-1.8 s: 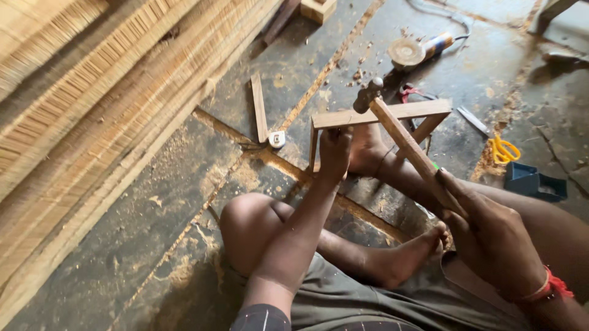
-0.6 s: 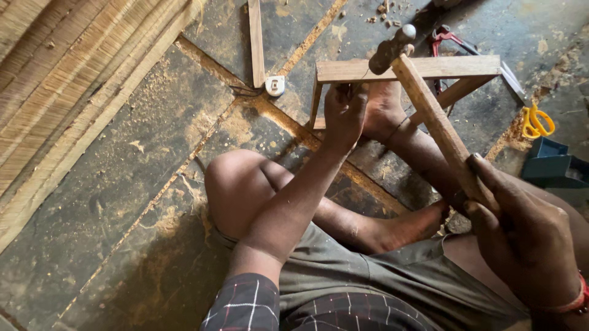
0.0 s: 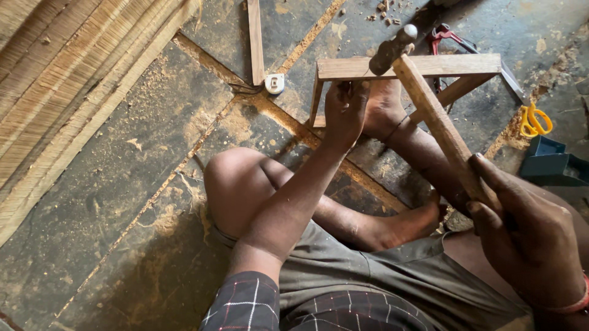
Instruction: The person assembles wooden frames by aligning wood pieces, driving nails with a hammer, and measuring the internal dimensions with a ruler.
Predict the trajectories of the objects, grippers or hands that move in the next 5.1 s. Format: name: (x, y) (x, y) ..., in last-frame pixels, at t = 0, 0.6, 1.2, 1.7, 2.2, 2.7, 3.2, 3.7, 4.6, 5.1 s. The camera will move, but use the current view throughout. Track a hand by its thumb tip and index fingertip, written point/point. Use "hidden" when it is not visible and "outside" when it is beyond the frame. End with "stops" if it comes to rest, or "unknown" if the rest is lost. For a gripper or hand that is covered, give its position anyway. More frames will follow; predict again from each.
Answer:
wooden-handled ball-peen hammer: (436, 116) (450, 92) (433, 99) (426, 97) (430, 84) (450, 112) (437, 116) (445, 108) (427, 109) (424, 102)
right hand: (475, 202)/(481, 158) (483, 189)/(488, 139) (481, 195)/(481, 147) (482, 191)/(471, 140) (498, 180)/(491, 129) (492, 187)/(483, 146) (485, 192)/(473, 149) (488, 191)/(480, 146) (477, 196)/(475, 148) (484, 190)/(482, 143)

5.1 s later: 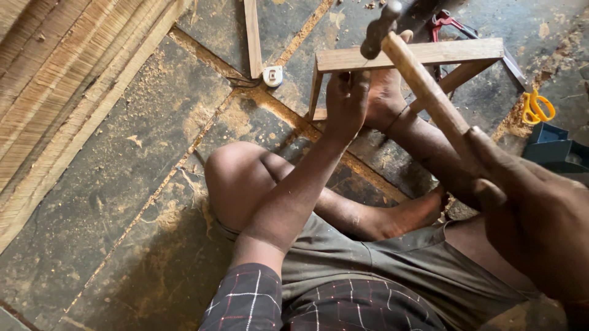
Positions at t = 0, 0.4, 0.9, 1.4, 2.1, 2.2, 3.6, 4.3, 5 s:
wooden-handled ball-peen hammer: (427, 92) (423, 97) (464, 70) (422, 96) (416, 96) (424, 83) (425, 92) (425, 101) (404, 204)
rectangular wooden frame: (410, 55) (408, 55) (405, 56) (411, 54) (409, 50) (405, 50) (407, 49) (411, 53) (394, 42)
left hand: (365, 76)/(364, 67) (364, 74)/(364, 67) (364, 75)/(363, 66) (366, 74)/(364, 66) (363, 76)/(361, 61) (362, 75)/(359, 62) (361, 71)/(359, 64) (364, 75)/(362, 65) (351, 82)/(347, 63)
right hand: (489, 182)/(487, 133) (484, 187)/(479, 135) (493, 177)/(490, 124) (480, 185)/(474, 130) (464, 185)/(457, 140) (473, 183)/(471, 138) (455, 180)/(454, 130) (459, 197)/(461, 148) (421, 250)/(413, 220)

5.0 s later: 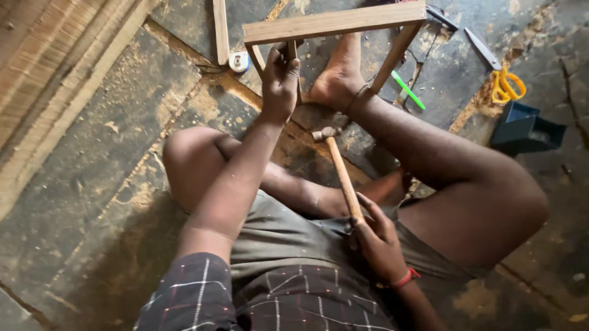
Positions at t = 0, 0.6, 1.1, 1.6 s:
wooden-handled ball-peen hammer: (343, 178) (342, 186) (351, 161) (329, 101)
rectangular wooden frame: (335, 22) (335, 16) (345, 23) (345, 9)
left hand: (296, 61)/(291, 43) (307, 75)/(294, 49) (298, 92)/(296, 84) (295, 30)/(294, 4)
right hand: (355, 221)/(353, 193) (350, 216)/(350, 186) (362, 199)/(351, 178) (344, 139)/(332, 122)

